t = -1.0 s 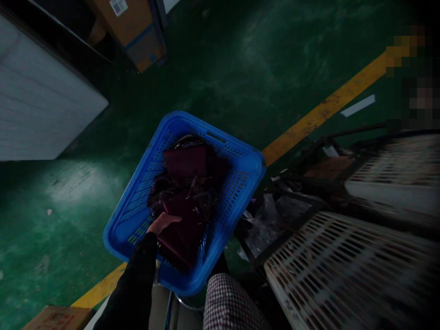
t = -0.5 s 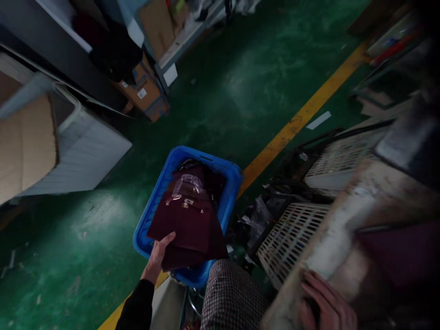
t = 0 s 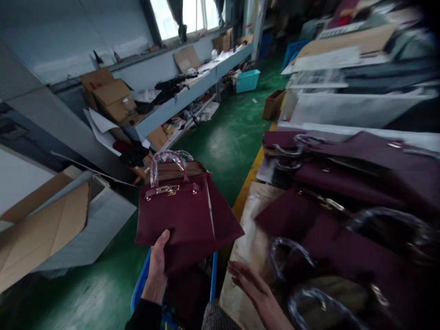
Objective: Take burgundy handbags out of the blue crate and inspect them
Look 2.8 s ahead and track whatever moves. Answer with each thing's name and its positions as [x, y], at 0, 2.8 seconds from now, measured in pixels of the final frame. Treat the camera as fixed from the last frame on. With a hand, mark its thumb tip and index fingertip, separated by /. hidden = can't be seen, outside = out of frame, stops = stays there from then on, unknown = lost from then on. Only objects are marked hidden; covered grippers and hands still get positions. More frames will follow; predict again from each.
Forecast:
right hand: [247, 275]/[236, 264] outside

